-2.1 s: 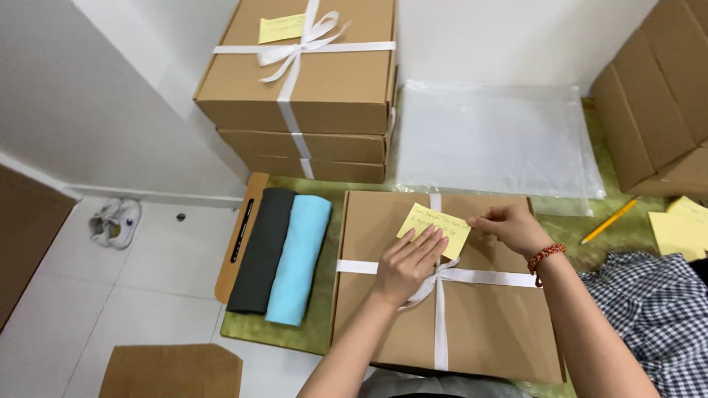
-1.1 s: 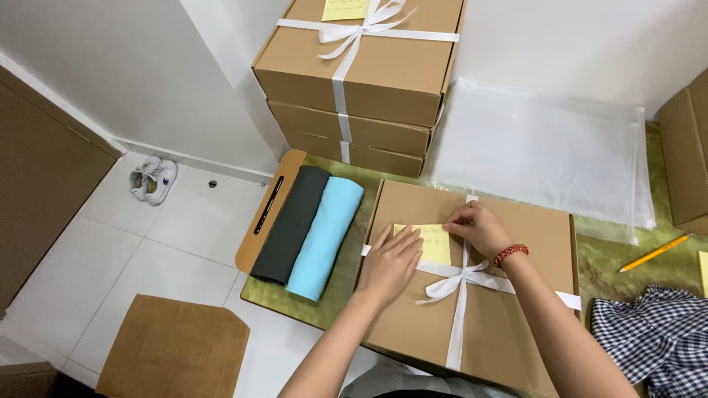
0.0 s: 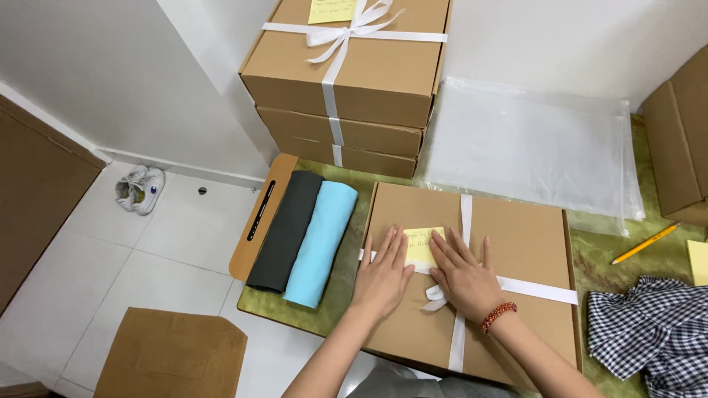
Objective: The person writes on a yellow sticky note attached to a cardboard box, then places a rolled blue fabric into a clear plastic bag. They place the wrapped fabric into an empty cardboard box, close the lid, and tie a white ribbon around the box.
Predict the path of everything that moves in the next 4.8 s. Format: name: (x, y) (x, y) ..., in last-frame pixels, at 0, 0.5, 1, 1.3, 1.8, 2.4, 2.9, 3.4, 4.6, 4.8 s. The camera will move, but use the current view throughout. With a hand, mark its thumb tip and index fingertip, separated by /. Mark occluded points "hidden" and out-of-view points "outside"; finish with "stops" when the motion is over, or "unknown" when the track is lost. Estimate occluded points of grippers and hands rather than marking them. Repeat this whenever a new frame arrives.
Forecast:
yellow sticky note with handwriting: (421, 248) (418, 249) (418, 249) (419, 242) (415, 114) outside stops
cardboard box tied with white ribbon: (466, 282) (466, 282) (461, 281) (467, 278) (488, 159) (355, 9) (344, 8) stops
clear plastic bag: (531, 158) (531, 158) (531, 158) (531, 158) (531, 158) (531, 158) (531, 158) (531, 158) (553, 173) (533, 187)
left hand: (414, 266)/(404, 237) (406, 255)/(388, 232) (360, 243)/(364, 249) (366, 242)/(366, 251) (287, 177)/(333, 164) (320, 181)/(334, 176) (358, 177)/(370, 172) (439, 217)/(446, 220) (490, 243)/(490, 245) (498, 255)/(493, 261)
right hand: (430, 271)/(430, 243) (443, 253)/(452, 226) (557, 262)/(559, 285) (563, 288)/(562, 287) (634, 180)/(606, 184) outside/(454, 3) outside (599, 232)/(623, 235) (581, 249)/(568, 251) (514, 256)/(509, 270)

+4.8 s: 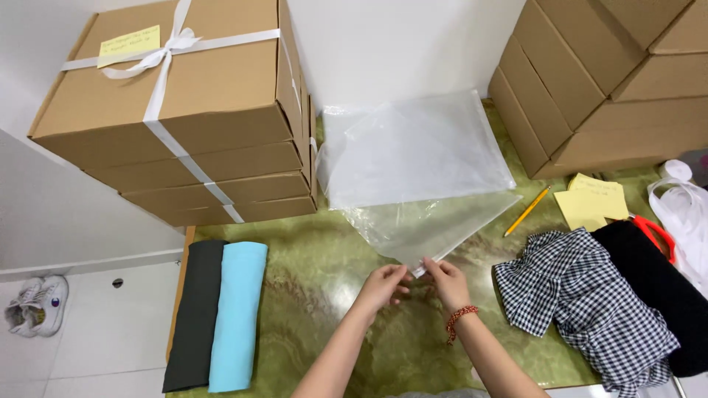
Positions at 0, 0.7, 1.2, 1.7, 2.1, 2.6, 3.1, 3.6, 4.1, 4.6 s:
clear plastic bag: (412, 197) (402, 200) (397, 198) (401, 198) (398, 202) (399, 219) (406, 217) (424, 219) (425, 210) (420, 215)
left hand: (406, 267)/(407, 271) (370, 273)/(371, 287) (370, 270)/(370, 284) (374, 275)/(374, 285) (339, 273)/(338, 284) (348, 270)/(339, 280) (406, 279)/(410, 266) (397, 271)/(393, 274) (401, 262)/(392, 265) (393, 279)/(400, 275)
right hand: (424, 259)/(425, 273) (455, 243)/(446, 254) (419, 260)/(410, 284) (379, 275)/(380, 286) (463, 255)/(460, 265) (495, 255)/(489, 265) (504, 247)/(500, 260) (436, 285)/(421, 288) (384, 212)/(397, 174) (371, 241)/(391, 188)

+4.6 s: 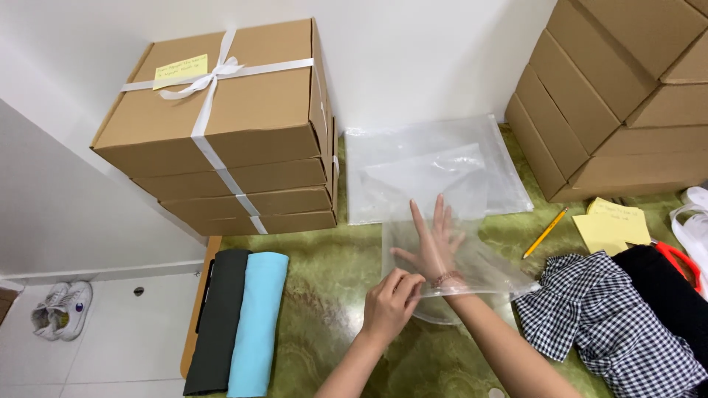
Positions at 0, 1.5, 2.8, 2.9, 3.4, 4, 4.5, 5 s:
clear plastic bag: (439, 227) (426, 233) (421, 228) (422, 227) (422, 228) (424, 228) (432, 220) (468, 265)
rolled light blue fabric: (258, 326) (323, 318) (486, 308) (483, 306) (478, 302) (475, 309) (480, 314) (447, 234)
left hand: (412, 287)/(419, 282) (337, 302)/(307, 290) (402, 314)/(401, 309) (401, 312)/(399, 310) (401, 315)/(401, 315) (400, 301)/(407, 298) (392, 288)/(419, 249) (434, 326)/(476, 333)
right hand: (390, 252)/(411, 201) (354, 320)/(357, 296) (489, 283)/(478, 297) (487, 280)/(475, 296) (484, 276)/(473, 293) (476, 288)/(470, 297) (472, 291)/(470, 290) (460, 222)/(446, 223)

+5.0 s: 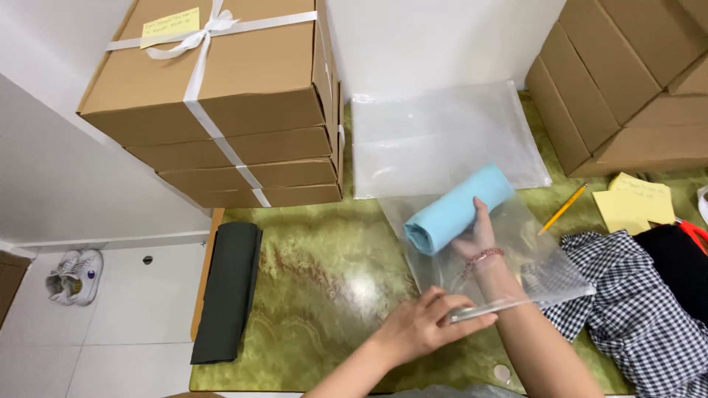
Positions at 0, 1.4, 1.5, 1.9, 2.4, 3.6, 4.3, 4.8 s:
clear plastic bag: (481, 243) (440, 230) (436, 230) (432, 227) (425, 230) stops
rolled light blue fabric: (459, 210) (412, 153) stops
left hand: (444, 305)/(490, 316) (395, 270)/(374, 252) (389, 276)/(375, 262) (382, 284)/(365, 257) (397, 236)/(381, 207) (395, 210)/(387, 192) (386, 214)/(371, 192) (427, 268)/(419, 238)
right hand: (473, 197)/(458, 198) (416, 217)/(411, 213) (423, 238)/(414, 234) (435, 333)/(425, 336) (432, 207)/(435, 179) (448, 204)/(449, 184) (463, 202)/(468, 184) (427, 250)/(426, 225)

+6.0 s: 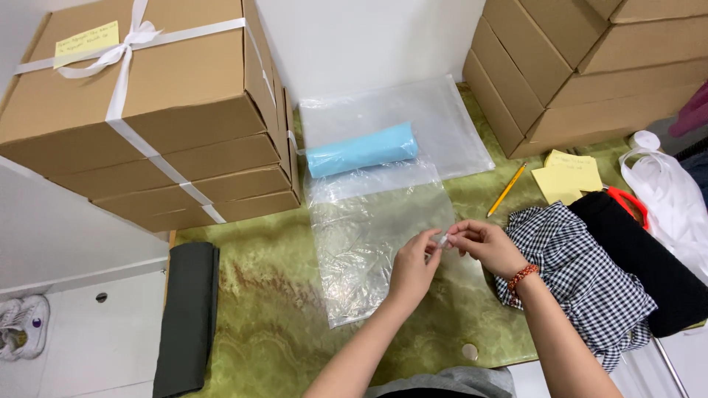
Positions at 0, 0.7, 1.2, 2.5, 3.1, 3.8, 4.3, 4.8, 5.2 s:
clear plastic bag: (378, 221) (376, 222) (377, 221) (388, 221) (388, 221) (389, 187) (391, 257) (394, 266) (394, 267)
rolled light blue fabric: (362, 150) (362, 150) (362, 150) (362, 150) (362, 150) (377, 187) (385, 225) (388, 235) (390, 238)
left hand: (438, 251)/(438, 231) (440, 219)/(435, 231) (434, 226)/(427, 235) (302, 249)/(310, 254) (327, 215)/(327, 222) (307, 202)/(318, 205) (317, 297)/(319, 298) (319, 304)/(314, 312) (317, 224)/(309, 231)
right hand: (450, 240)/(446, 233) (444, 214)/(445, 225) (445, 202)/(444, 215) (483, 199)/(478, 209) (441, 193)/(447, 196) (482, 175)/(469, 177) (464, 258)/(470, 268) (471, 277)/(474, 267) (442, 205)/(453, 206)

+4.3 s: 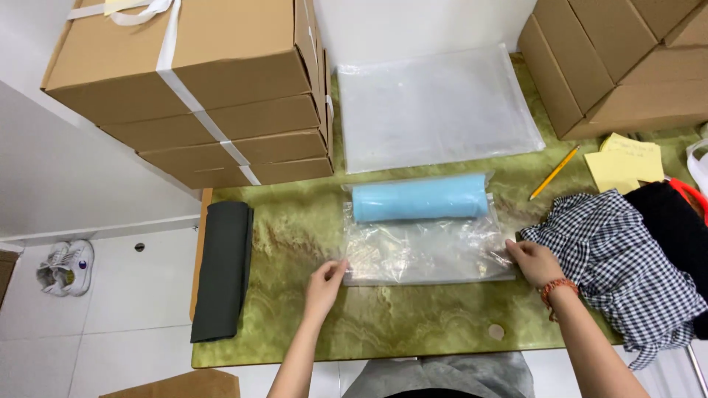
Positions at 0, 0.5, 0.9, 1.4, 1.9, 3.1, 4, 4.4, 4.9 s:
clear plastic bag: (425, 232) (427, 241) (427, 242) (428, 247) (431, 258) (432, 263) stops
rolled light blue fabric: (419, 199) (422, 210) (423, 213) (425, 226) (428, 246) (430, 263) (439, 268) (439, 266) (432, 270)
left hand: (347, 263)/(348, 265) (349, 270)/(344, 278) (353, 192)/(342, 199) (364, 201)/(359, 204) (365, 213)/(361, 214) (376, 236)/(362, 247) (359, 281)/(356, 285) (353, 294)/(351, 301) (428, 245)/(425, 230)
right hand: (501, 240)/(505, 250) (506, 260)/(509, 250) (485, 183)/(494, 186) (479, 199)/(480, 200) (473, 207)/(478, 208) (484, 221)/(491, 229) (350, 227)/(351, 221) (353, 213)/(360, 214) (504, 212)/(510, 217)

